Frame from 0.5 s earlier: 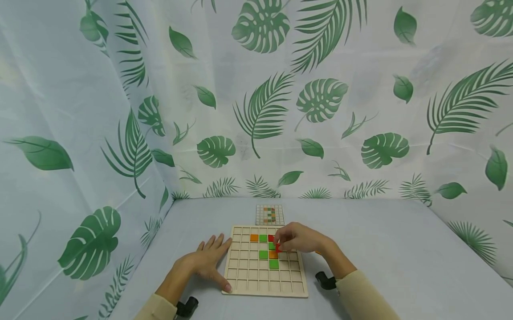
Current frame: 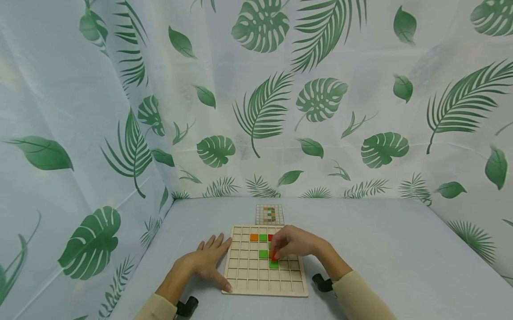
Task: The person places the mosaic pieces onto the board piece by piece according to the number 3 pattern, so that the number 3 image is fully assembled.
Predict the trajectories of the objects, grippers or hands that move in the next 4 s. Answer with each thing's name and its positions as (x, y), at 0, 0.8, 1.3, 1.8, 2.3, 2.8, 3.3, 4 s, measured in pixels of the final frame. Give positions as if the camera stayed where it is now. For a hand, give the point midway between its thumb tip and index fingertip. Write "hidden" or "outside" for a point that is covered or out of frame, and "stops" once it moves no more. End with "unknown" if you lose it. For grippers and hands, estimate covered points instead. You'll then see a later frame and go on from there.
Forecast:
red quarter-circle mosaic tile: (273, 255) (272, 268) (273, 273) stops
right hand: (282, 256) (280, 266) (281, 270) (282, 272) (282, 272) (281, 273) (280, 267) (299, 227)

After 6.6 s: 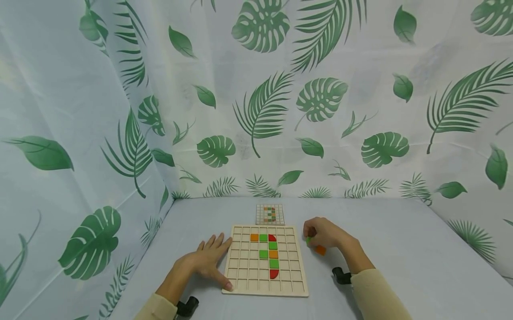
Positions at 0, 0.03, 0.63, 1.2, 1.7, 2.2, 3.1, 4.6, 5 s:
green square mosaic tile: (309, 240) (309, 239) (294, 231) (283, 230) (275, 235) (267, 243) (264, 265) (264, 273) (264, 272)
right hand: (315, 241) (315, 240) (302, 233) (289, 230) (281, 232) (274, 241) (271, 263) (271, 272) (272, 273)

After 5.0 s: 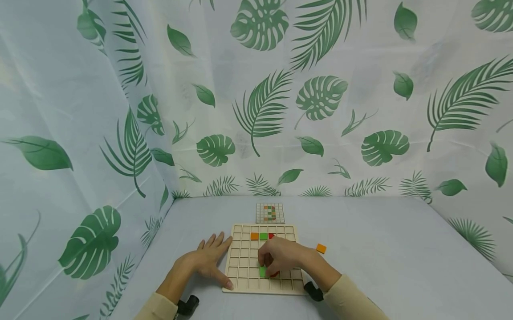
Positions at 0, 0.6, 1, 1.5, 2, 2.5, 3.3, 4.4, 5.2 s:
orange square mosaic tile: (321, 248) (321, 248) (321, 248) (321, 248) (321, 248) (321, 248) (321, 248) (318, 248) (307, 238)
right hand: (272, 271) (272, 272) (273, 260) (288, 240) (295, 235) (302, 233) (315, 239) (328, 249) (314, 239)

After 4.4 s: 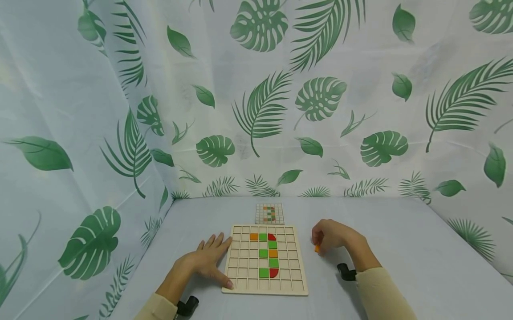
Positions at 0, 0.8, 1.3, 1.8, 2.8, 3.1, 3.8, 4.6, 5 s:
orange square mosaic tile: (317, 248) (306, 239) (294, 232) (283, 230) (266, 242) (261, 246) (255, 258) (254, 267) (254, 273)
right hand: (327, 249) (313, 239) (300, 231) (288, 230) (272, 240) (267, 244) (262, 256) (261, 264) (261, 269)

